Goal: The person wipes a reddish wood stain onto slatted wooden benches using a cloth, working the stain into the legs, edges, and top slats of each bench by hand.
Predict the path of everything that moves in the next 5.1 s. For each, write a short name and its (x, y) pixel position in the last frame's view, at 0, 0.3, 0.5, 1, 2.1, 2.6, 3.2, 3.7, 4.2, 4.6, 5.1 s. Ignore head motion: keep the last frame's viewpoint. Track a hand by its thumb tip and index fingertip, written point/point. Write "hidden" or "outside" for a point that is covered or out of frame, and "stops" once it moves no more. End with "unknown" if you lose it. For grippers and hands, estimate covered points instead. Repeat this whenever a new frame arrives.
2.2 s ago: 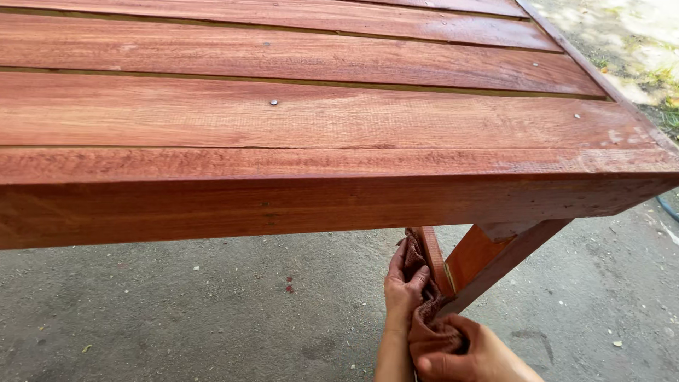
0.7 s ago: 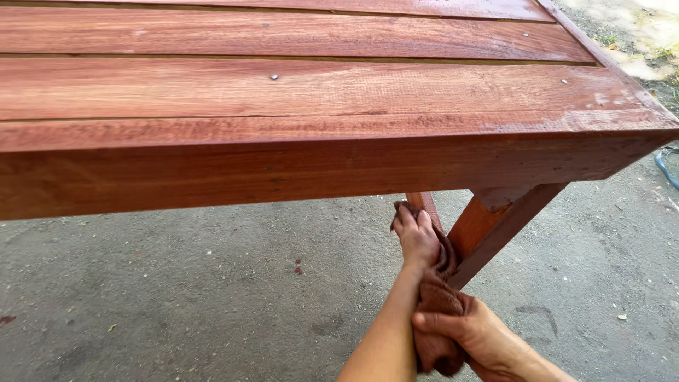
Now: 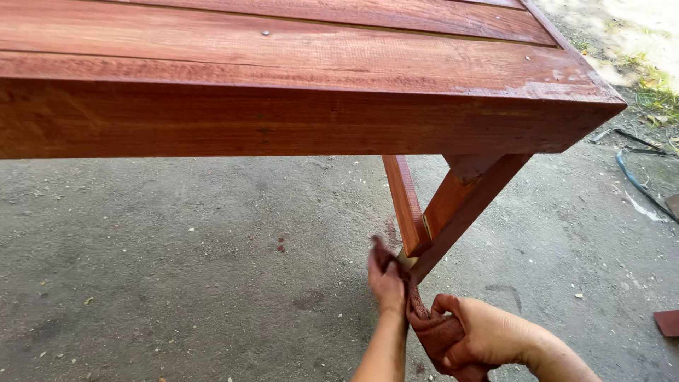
reddish-brown stained cloth: (431, 326) (433, 331) (450, 344) (446, 328) (439, 329) (456, 332) (423, 338) (426, 349) (418, 343) (435, 349) (432, 329)
left hand: (397, 263)/(379, 244) (411, 252)/(407, 229) (420, 274)/(411, 261) (412, 265)/(406, 248) (401, 268)/(401, 256) (418, 267)/(411, 254) (385, 267)/(383, 256) (394, 278)/(398, 276) (383, 269)/(390, 267) (412, 266)/(412, 251) (408, 254)/(407, 226)
right hand: (450, 363)/(432, 324) (443, 363)/(430, 328) (465, 377)/(432, 343) (450, 352)/(431, 327) (447, 346)/(434, 328) (459, 344)/(437, 325) (436, 359)/(422, 338) (435, 371)/(422, 348) (426, 364)/(411, 338) (443, 373)/(419, 347) (437, 360)/(415, 334)

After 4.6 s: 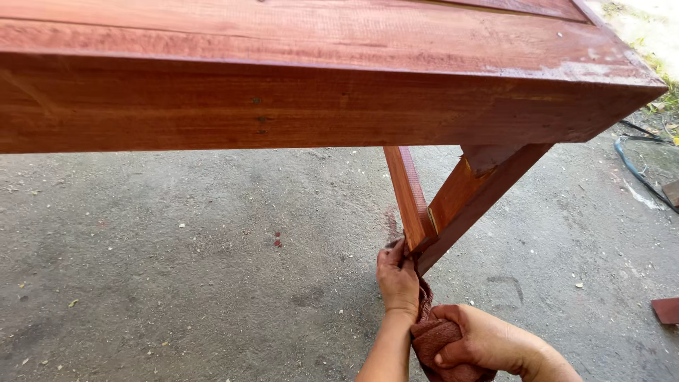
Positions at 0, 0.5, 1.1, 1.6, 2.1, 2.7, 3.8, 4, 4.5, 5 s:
reddish-brown stained cloth: (433, 337) (430, 318) (416, 267) (449, 295) (447, 321) (442, 302) (430, 305) (424, 325) (437, 333) (459, 321)
left hand: (408, 254)/(409, 240) (405, 242)/(404, 214) (362, 183)/(357, 169) (408, 199)/(387, 182) (403, 231)/(389, 210) (396, 220)/(402, 209) (381, 224)/(367, 207) (392, 208)/(395, 182) (378, 274)/(375, 270) (382, 263)/(386, 257)
right hand: (442, 362)/(416, 336) (436, 349)/(413, 323) (419, 289)/(427, 253) (463, 327)/(441, 296) (474, 352)/(445, 320) (481, 336)/(464, 302) (470, 326)/(420, 281) (457, 347)/(404, 303) (482, 344)/(444, 341) (495, 337)/(456, 322)

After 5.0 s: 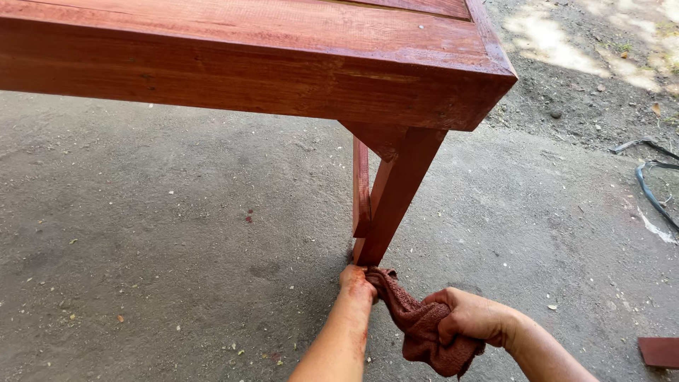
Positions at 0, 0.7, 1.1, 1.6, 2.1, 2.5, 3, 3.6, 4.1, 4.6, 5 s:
reddish-brown stained cloth: (425, 325) (442, 270) (444, 272) (420, 306) (428, 289) (414, 260) (408, 273) (405, 264) (451, 206) (468, 160) (364, 148)
left hand: (366, 261)/(371, 256) (386, 205)/(394, 205) (386, 231)/(394, 236) (357, 261)/(367, 258) (366, 248)/(379, 244) (350, 177)/(355, 179) (359, 200)/(364, 201) (358, 203)/(365, 194) (392, 140)/(397, 130) (433, 134)/(475, 88) (310, 116)/(336, 98)
right hand: (446, 339)/(415, 322) (493, 289)/(455, 260) (497, 284)/(458, 261) (449, 321)/(414, 306) (464, 300)/(434, 279) (466, 278)/(428, 252) (449, 291)/(411, 269) (436, 280)/(401, 258) (485, 226)/(452, 198) (481, 174)/(475, 139) (383, 170)/(384, 138)

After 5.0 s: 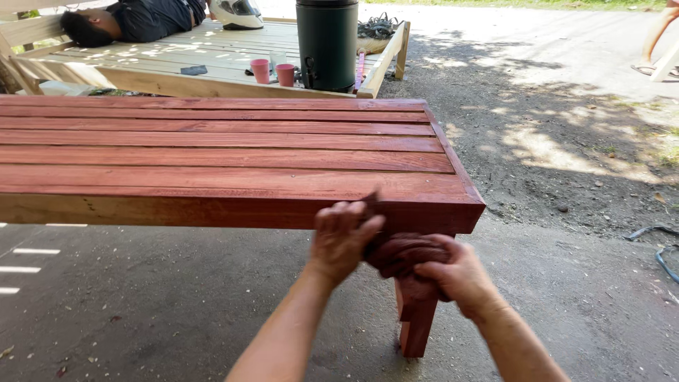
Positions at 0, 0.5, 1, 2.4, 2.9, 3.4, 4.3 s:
reddish-brown stained cloth: (401, 253) (305, 257) (208, 230) (263, 214) (87, 220) (111, 207) (138, 207)
left hand: (360, 232)/(379, 220) (257, 247)/(275, 229) (207, 228)/(175, 205) (268, 229)/(276, 209) (96, 209)/(66, 191) (140, 200)/(84, 202) (161, 206)/(114, 201)
right hand: (417, 268)/(414, 244) (307, 222)/(306, 213) (350, 239)/(352, 226) (460, 209)/(456, 207) (411, 198)/(409, 194) (326, 174)/(325, 166) (392, 166)/(391, 160)

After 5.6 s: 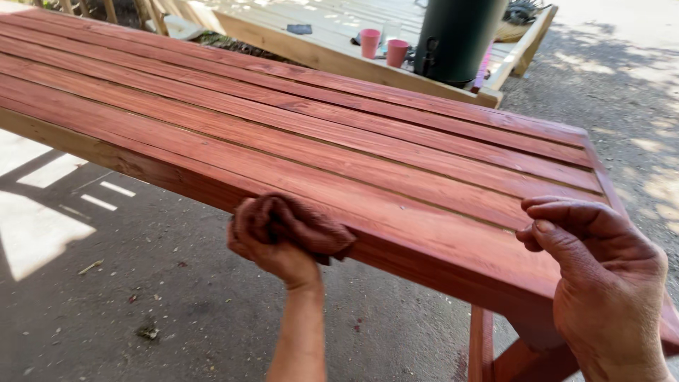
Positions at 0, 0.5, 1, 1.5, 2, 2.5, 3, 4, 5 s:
reddish-brown stained cloth: (299, 225) (197, 215) (263, 245) (387, 302) (567, 371) (448, 335) (318, 287) (141, 207) (58, 176)
left hand: (248, 222)/(245, 212) (176, 211)/(134, 197) (244, 237)/(192, 252) (364, 288)/(328, 295) (504, 370)/(492, 380) (372, 328)/(373, 338) (258, 279)/(266, 291) (128, 201)/(115, 220) (32, 171)/(28, 191)
right hand: (544, 225)/(544, 213) (495, 178)/(485, 169) (472, 142)/(462, 131) (437, 154)/(419, 156) (488, 167)/(466, 172) (345, 148)/(333, 155) (215, 133)/(205, 140) (102, 128)/(93, 135) (53, 108)/(45, 114)

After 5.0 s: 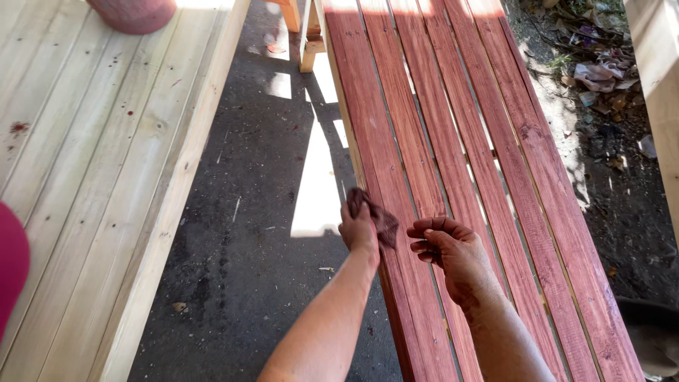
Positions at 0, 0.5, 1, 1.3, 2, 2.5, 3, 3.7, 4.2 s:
reddish-brown stained cloth: (373, 215) (400, 325) outside (391, 280) outside (371, 212) (380, 250) (346, 120) (336, 87)
left hand: (364, 204)/(348, 200) (389, 313)/(373, 296) outside/(396, 378) (395, 275)/(363, 264) outside (363, 197)/(347, 196) (371, 237)/(358, 226) (335, 106)/(329, 100) (336, 80)/(320, 76)
right hand: (429, 231)/(419, 227) (455, 321)/(442, 316) (465, 324)/(451, 319) (460, 330)/(446, 324) (455, 304)/(442, 299) (429, 230)/(419, 226) (419, 194)/(408, 191) (389, 111)/(380, 110) (380, 78)/(373, 76)

